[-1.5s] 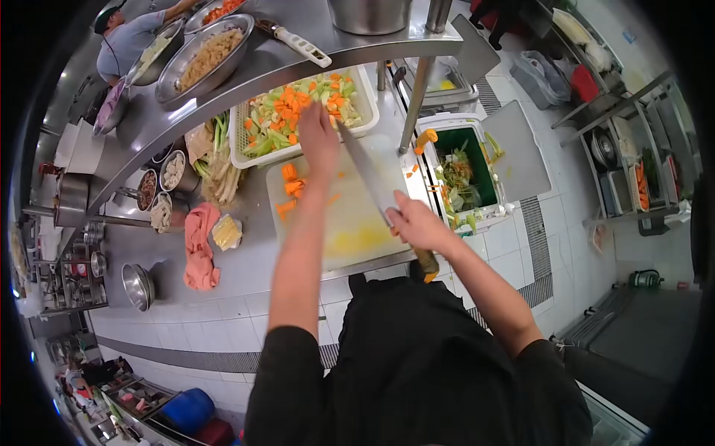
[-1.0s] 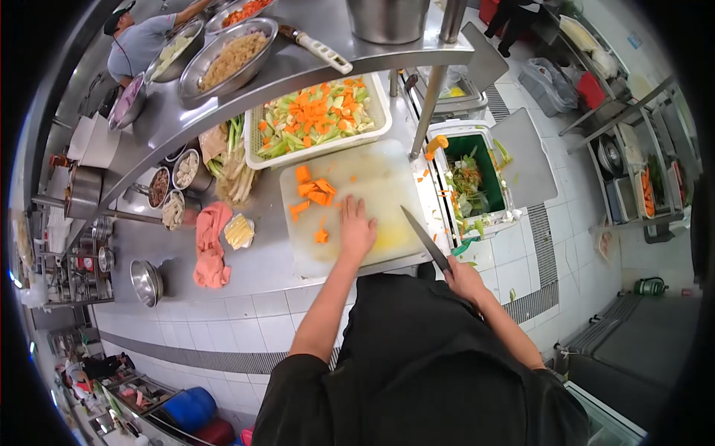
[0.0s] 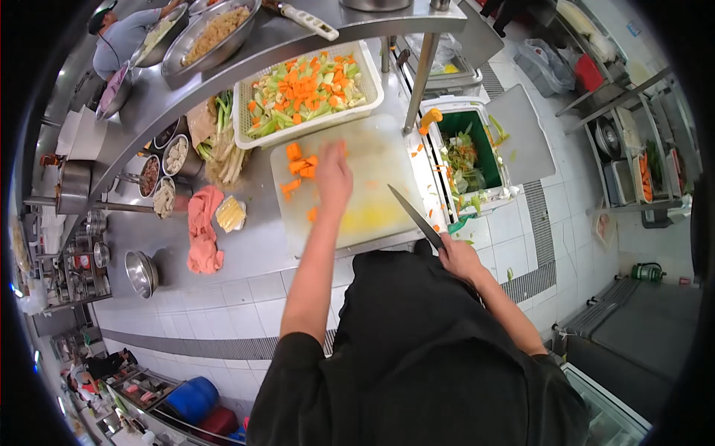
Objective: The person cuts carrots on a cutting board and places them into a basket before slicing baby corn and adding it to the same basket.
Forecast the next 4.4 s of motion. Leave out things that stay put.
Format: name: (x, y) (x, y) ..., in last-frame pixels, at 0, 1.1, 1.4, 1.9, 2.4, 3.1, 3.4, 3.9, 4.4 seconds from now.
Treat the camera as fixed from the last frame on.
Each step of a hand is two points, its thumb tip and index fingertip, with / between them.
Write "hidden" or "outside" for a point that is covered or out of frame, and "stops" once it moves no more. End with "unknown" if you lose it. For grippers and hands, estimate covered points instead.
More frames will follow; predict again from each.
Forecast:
kitchen knife: (420, 221) (432, 192) (409, 213) (399, 222) (397, 220) (400, 230) (398, 230) (396, 231) (399, 236)
star-shaped carrot piece: (314, 214) (323, 218) (349, 223) (357, 221) (366, 217) stops
left hand: (339, 160)/(338, 141) (325, 224)/(316, 211) (353, 231)/(349, 219) (358, 226)/(353, 216) (363, 222)/(360, 216) stops
right hand: (439, 249)/(443, 242) (432, 214)/(437, 208) (434, 240)/(437, 233) (431, 247)/(426, 238) (433, 246)/(428, 236) (438, 256)/(433, 248) (433, 257)/(428, 249) (431, 258)/(427, 249) (434, 265)/(432, 257)

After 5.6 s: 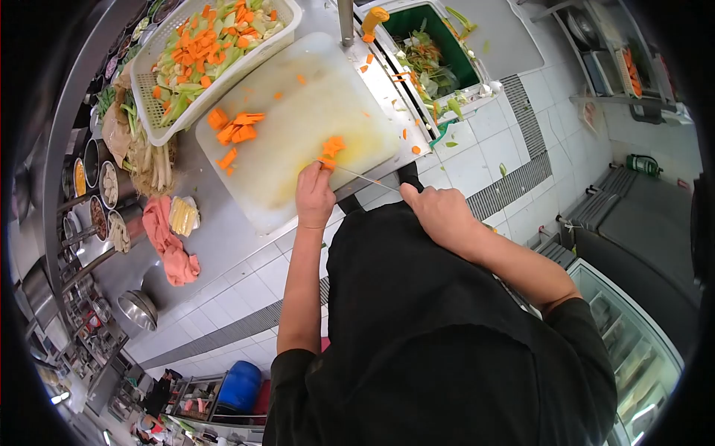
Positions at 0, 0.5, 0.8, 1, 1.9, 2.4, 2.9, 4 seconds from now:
kitchen knife: (372, 181) (359, 172) (373, 180) (372, 181) (371, 182) (359, 178) (347, 173) (389, 157)
left hand: (323, 178)/(329, 169) (322, 178)/(328, 167) (322, 179)/(329, 167) (322, 180)/(329, 166) (322, 178)/(328, 168) (323, 178)/(329, 168) (322, 179)/(328, 167) (303, 141)/(288, 132)
right hand: (424, 204)/(421, 198) (407, 192)/(402, 185) (423, 200)/(419, 195) (425, 203)/(421, 198) (419, 200)/(415, 195) (418, 205)/(414, 196) (403, 196)/(397, 188) (430, 188)/(432, 177)

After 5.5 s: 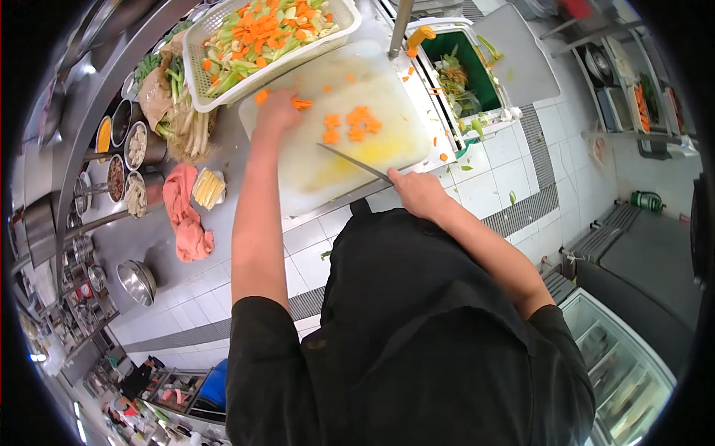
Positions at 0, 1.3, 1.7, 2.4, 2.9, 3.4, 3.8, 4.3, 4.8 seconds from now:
kitchen knife: (360, 164) (349, 169) (357, 178) (364, 154) (365, 187) (346, 177) (351, 180) (353, 183) (340, 169)
long grooved carrot piece: (301, 104) (330, 168) stops
left hand: (292, 108)/(293, 90) (324, 183)/(330, 172) (326, 182)/(332, 170) (327, 180)/(330, 173) (325, 181)/(330, 172) (326, 181)/(330, 173) (323, 182)/(330, 174) (325, 180)/(330, 173) (333, 182)/(331, 168)
right hand: (408, 191)/(399, 179) (394, 194)/(389, 186) (406, 203)/(401, 196) (399, 185)/(399, 173) (407, 211)/(404, 204) (389, 201)/(386, 194) (398, 209)/(396, 200) (397, 211)/(395, 202) (383, 199)/(383, 188)

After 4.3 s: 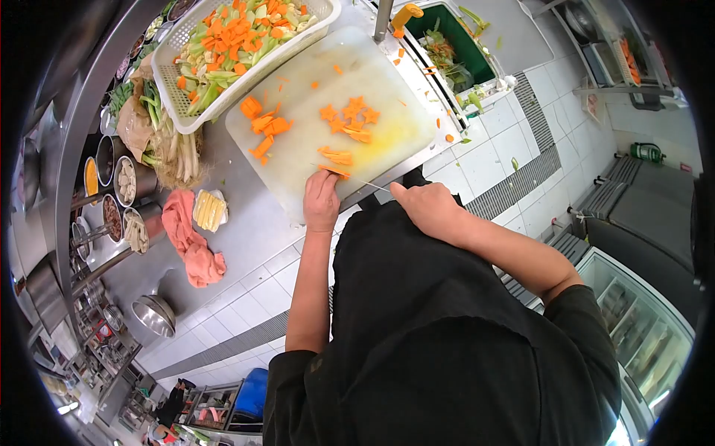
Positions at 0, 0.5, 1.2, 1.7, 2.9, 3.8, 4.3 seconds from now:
kitchen knife: (362, 182) (346, 168) (430, 162) (413, 171) (349, 174) (340, 177) (349, 183)
narrow carrot piece: (263, 146) (263, 146) (263, 146) (263, 146) (318, 175) stops
left hand: (331, 182)/(335, 174) (340, 182)/(336, 169) (370, 147)/(368, 128) (352, 119)/(348, 92) (318, 187)/(318, 179) stops
right hand: (413, 203)/(409, 195) (395, 193)/(393, 182) (461, 202)/(467, 192) (458, 189)/(460, 183) (404, 196)/(395, 184) (391, 196)/(385, 188) (406, 203)/(401, 194)

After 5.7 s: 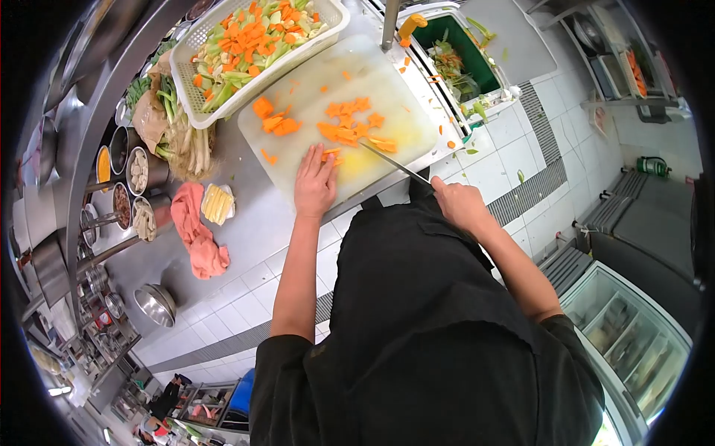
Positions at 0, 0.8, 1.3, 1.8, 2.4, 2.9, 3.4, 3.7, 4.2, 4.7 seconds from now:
kitchen knife: (400, 167) (362, 192) (353, 178) (352, 182) (359, 192) (338, 180) (336, 186) (344, 192) (338, 191) (346, 196)
short carrot block: (287, 127) hidden hidden (321, 184) stops
left hand: (332, 170)/(335, 156) (291, 142)/(291, 124) (280, 144)/(278, 120) (311, 199)/(316, 185) (317, 198)/(323, 186) stops
right hand: (437, 196)/(443, 190) (415, 205)/(407, 196) (408, 197)/(399, 186) (403, 200)/(398, 191) (408, 208)/(403, 203) (389, 196)/(383, 189) (388, 204)/(384, 197) (393, 209)/(387, 201) (384, 208)/(380, 200) (389, 215)/(384, 207)

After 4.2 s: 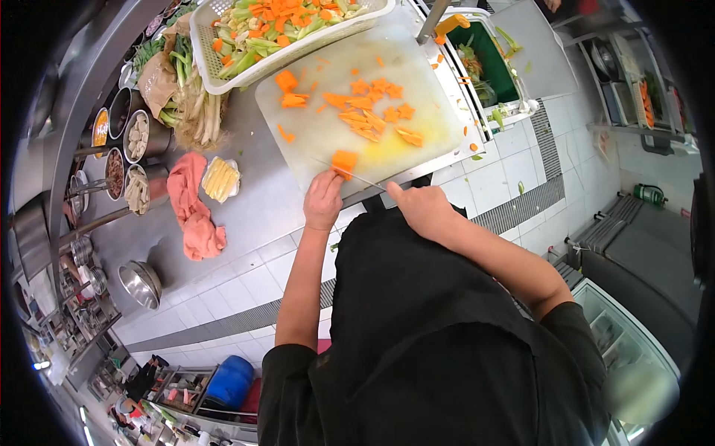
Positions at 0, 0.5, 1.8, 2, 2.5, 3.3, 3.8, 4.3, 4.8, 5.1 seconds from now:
kitchen knife: (360, 178) (367, 186) (425, 166) (427, 162) (394, 168) (439, 165) (394, 173) (390, 159) (377, 158) (383, 159)
short carrot block: (342, 172) (342, 171) (356, 153) (350, 154) (350, 154) hidden hidden hidden hidden hidden
notched carrot chunk: (294, 99) (294, 99) (294, 99) (294, 99) (294, 99) (294, 99) (295, 97) (340, 158) (356, 160) (356, 162)
left hand: (334, 183)/(341, 176) (334, 184)/(341, 176) (352, 157)/(350, 140) (324, 141)/(316, 127) (300, 105)/(285, 94) outside/(550, 444) (296, 105)/(280, 89) (343, 165)/(336, 152) (354, 175)/(361, 161) (353, 175)/(358, 164)
right hand: (406, 202)/(403, 194) (409, 210)/(406, 201) (465, 194)/(469, 184) (466, 190)/(469, 182) (448, 183)/(438, 173) (480, 194)/(486, 185) (443, 191)/(441, 181) (440, 182)/(432, 170) (430, 177)/(420, 166) (438, 179)/(431, 169)

